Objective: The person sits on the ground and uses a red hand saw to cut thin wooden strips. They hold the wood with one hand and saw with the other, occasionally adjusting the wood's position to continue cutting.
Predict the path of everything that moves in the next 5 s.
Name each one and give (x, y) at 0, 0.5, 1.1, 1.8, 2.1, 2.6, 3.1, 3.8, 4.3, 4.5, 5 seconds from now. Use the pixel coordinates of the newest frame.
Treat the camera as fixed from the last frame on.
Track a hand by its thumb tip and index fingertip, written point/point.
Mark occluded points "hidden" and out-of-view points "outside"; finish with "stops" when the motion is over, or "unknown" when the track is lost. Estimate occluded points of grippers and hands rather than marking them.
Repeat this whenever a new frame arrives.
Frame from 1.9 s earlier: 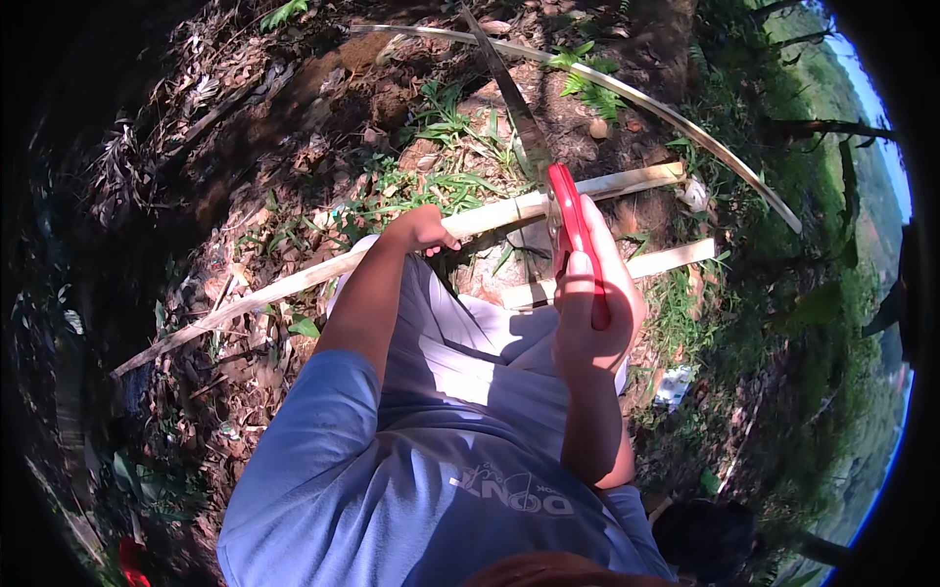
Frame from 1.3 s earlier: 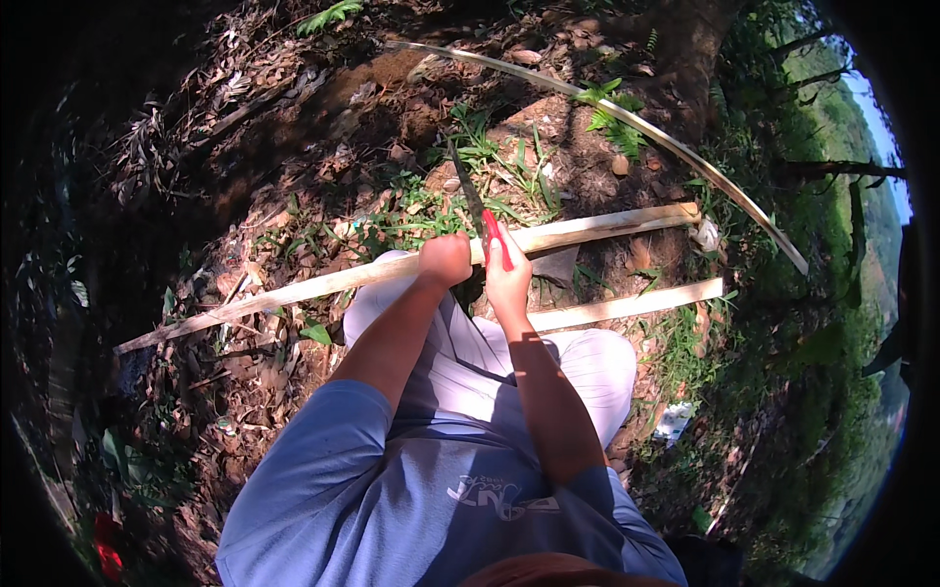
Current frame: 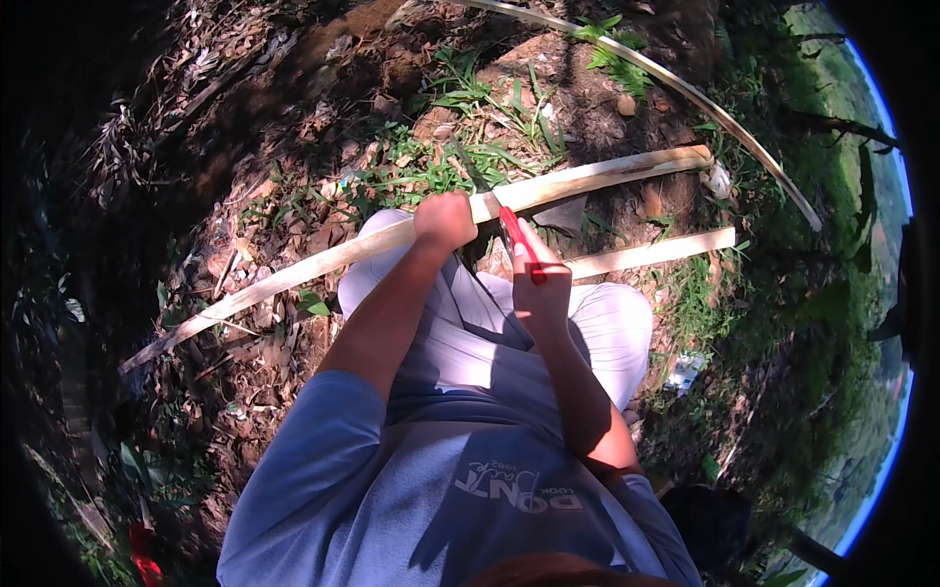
red-handled hand saw: (499, 210) (480, 169) (535, 294) (481, 169) (487, 185) (483, 182) (501, 221) (552, 323) (544, 318) (530, 285) (492, 189)
long pale wooden strip: (411, 230) (407, 230) (409, 231) (395, 230) (395, 232) (388, 226) (394, 227) (405, 258) (411, 257) stops
left hand: (462, 218)/(456, 211) (465, 219)/(457, 211) (459, 218)/(456, 210) (464, 213)/(449, 207) (470, 216)/(453, 206) (464, 218)/(453, 206) (467, 222)/(456, 209) (472, 251)/(464, 243) (477, 256)/(468, 246) (474, 261)/(468, 250) (481, 246)/(467, 242)
right hand: (519, 251)/(522, 225) (490, 217)/(497, 191) (552, 365)/(562, 327) (482, 200)/(489, 180) (490, 217)/(499, 191) (485, 217)/(494, 190) (500, 257)/(511, 232) (566, 385)/(578, 352) (554, 382)/(570, 343) (542, 345)/(550, 315) (494, 228)/(506, 203)

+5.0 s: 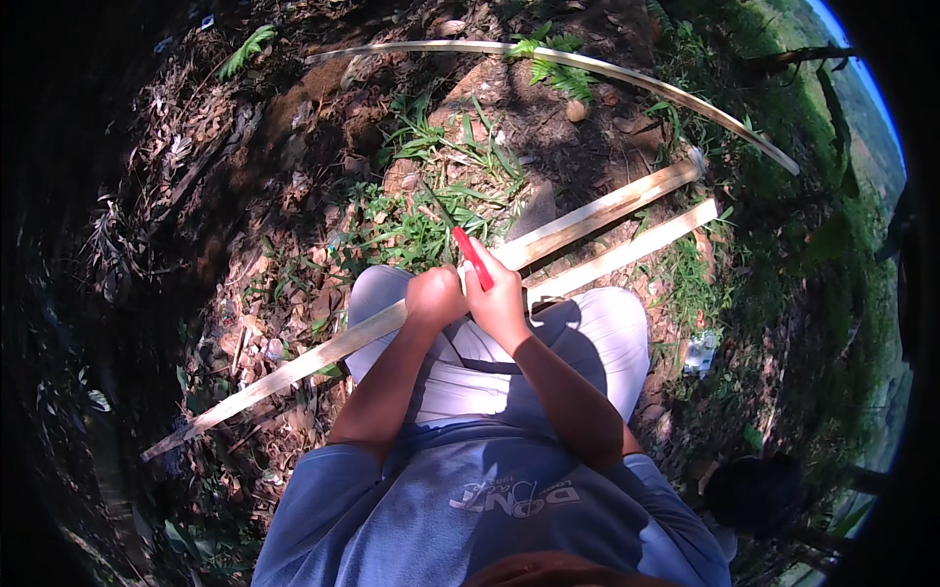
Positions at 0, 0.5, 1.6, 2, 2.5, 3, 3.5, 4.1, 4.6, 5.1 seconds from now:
red-handled hand saw: (455, 230) (429, 223) (442, 225) (449, 232) (471, 249) (530, 330) (526, 316) (524, 310) (503, 301) (478, 276)
long pale wooden strip: (401, 314) (359, 335) (395, 315) (396, 312) (393, 311) (390, 312) (388, 313) stops
left hand: (462, 284)/(449, 282) (444, 283)/(426, 270) (447, 279)/(434, 271) (448, 279)/(437, 273) (448, 280)/(432, 271) (450, 282)/(432, 271) (447, 285)/(430, 274) (445, 284)/(430, 275) (446, 287)/(429, 277) (443, 280)/(426, 270)
right hand: (465, 267)/(472, 240) (445, 253)/(447, 225) (465, 254)/(463, 234) (475, 271)/(472, 246) (500, 281)/(499, 252) (567, 372)/(564, 345) (567, 359)/(561, 330) (563, 342)/(557, 315) (536, 341)/(532, 308) (506, 316)/(505, 285)

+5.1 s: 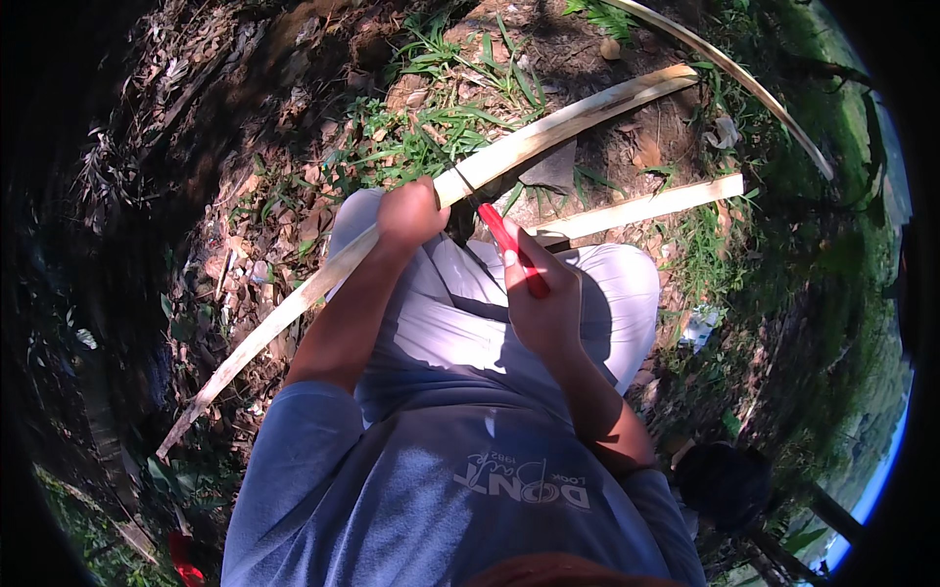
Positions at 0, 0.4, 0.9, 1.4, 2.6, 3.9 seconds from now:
red-handled hand saw: (483, 208) (489, 196) (503, 230) (473, 196) (519, 277) (516, 254)
long pale wooden strip: (372, 238) (372, 236) (329, 266) (343, 241) (368, 217) (335, 234)
left hand: (442, 209)/(424, 197) (441, 209)/(424, 197) (440, 207)/(432, 202) (436, 199)/(416, 189) (416, 181)/(413, 183) (420, 190)/(412, 185)
right hand: (510, 259)/(513, 223) (517, 242)/(516, 210) (529, 288)/(529, 262) (494, 249)/(496, 210) (548, 339)/(549, 298) (549, 300)/(549, 272)

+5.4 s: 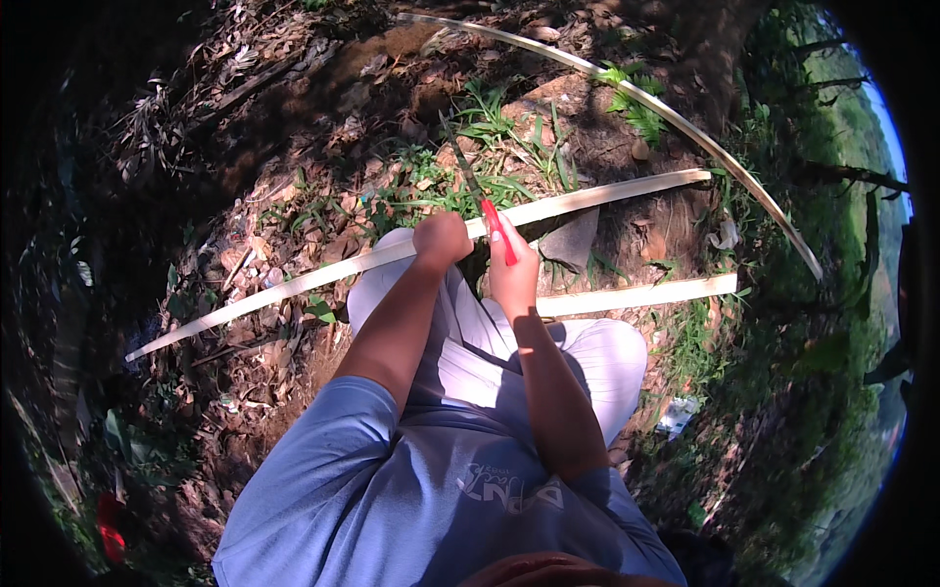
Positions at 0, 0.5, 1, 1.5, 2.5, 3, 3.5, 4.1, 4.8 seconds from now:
red-handled hand saw: (485, 203) (496, 229) (534, 335) (526, 281) (528, 302) (659, 317) (580, 286) (532, 290) (532, 290)
long pale wooden strip: (407, 249) (405, 248) (401, 246) (400, 248) (388, 244) (381, 250) (399, 311) (423, 370) (428, 372)
left hand: (459, 238)/(451, 234) (458, 237)/(450, 234) (458, 237)/(451, 231) (459, 240)/(448, 235) (452, 236)/(445, 232) (455, 243)/(444, 232) (475, 298)/(463, 285) (501, 355)/(494, 334) (510, 361)/(511, 334)
right hand: (496, 236)/(500, 215) (509, 269)/(515, 244) (552, 387)/(559, 352) (549, 334)/(548, 306) (545, 356)/(553, 327) (641, 371)/(662, 349) (519, 314)/(546, 286) (684, 279)/(681, 282) (687, 306)/(682, 298)

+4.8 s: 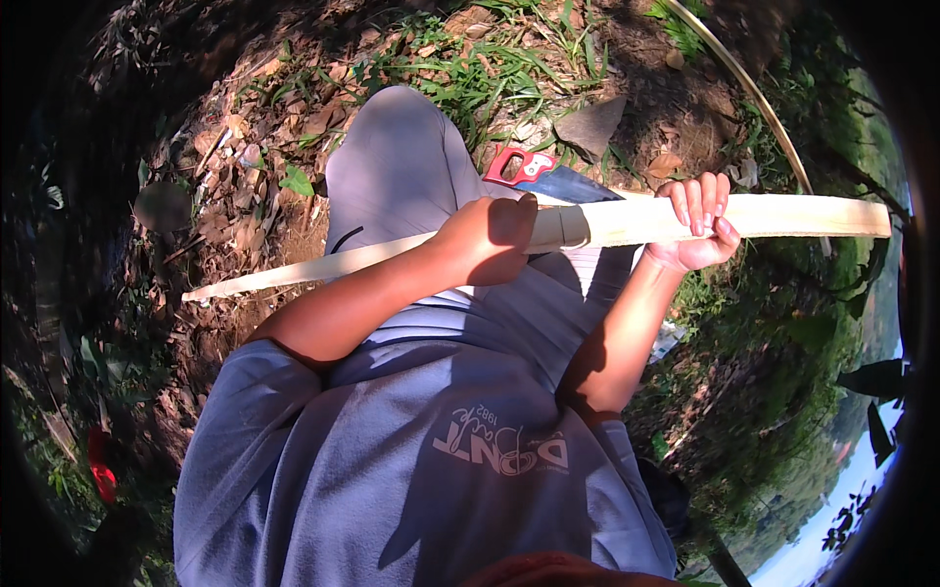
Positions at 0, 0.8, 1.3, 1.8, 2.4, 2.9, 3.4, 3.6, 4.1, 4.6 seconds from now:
long pale wooden strip: (419, 247) (282, 270) (409, 256) (400, 261) (433, 284) (533, 255) (511, 232) (513, 239) (343, 187) (301, 197)
left hand: (515, 243)/(519, 213) (521, 238)/(530, 214) (537, 268)/(537, 268) (545, 262)/(529, 255) (550, 300)/(534, 294) (548, 299)/(532, 291) (515, 262)/(491, 230) (502, 259)/(480, 234) (448, 221)/(442, 196) (413, 227)/(416, 206)
right hand: (728, 223)/(722, 214) (740, 189)/(738, 174) (788, 223)/(783, 216) (772, 201)/(757, 191) (797, 229)/(788, 232) (791, 202)/(785, 211) (772, 196)/(767, 199) (771, 208)/(814, 250) (632, 260)/(645, 232) (590, 241)/(587, 221)

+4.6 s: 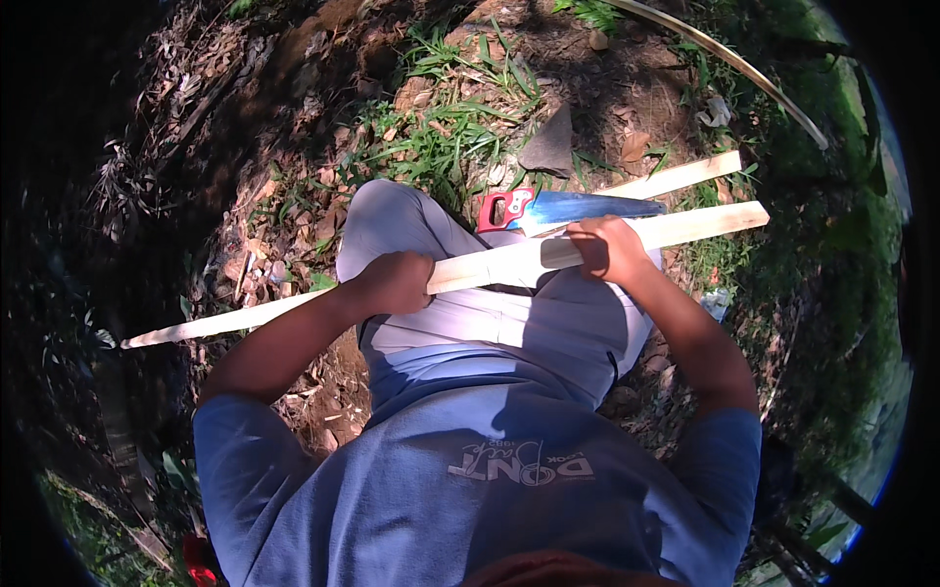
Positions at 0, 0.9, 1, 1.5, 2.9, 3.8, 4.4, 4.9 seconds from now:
long pale wooden strip: (323, 299) (403, 292) (402, 294) (411, 318) (354, 252) stops
short pale wooden piece: hidden hidden hidden hidden hidden hidden (603, 256) (656, 158)
left hand: (425, 296)/(422, 277) (458, 282)/(470, 274) (462, 284)/(472, 275) (474, 322)/(496, 328) (451, 246)/(450, 234) (449, 247)/(444, 241) (439, 249)/(434, 238) (425, 240)/(420, 231)
right hand: (587, 252)/(577, 235) (643, 163)/(643, 160) (644, 162)/(644, 156) (677, 165)/(680, 156) (607, 208)/(605, 204) (609, 239)/(601, 227) (595, 275)/(587, 250) (577, 179)/(569, 163)

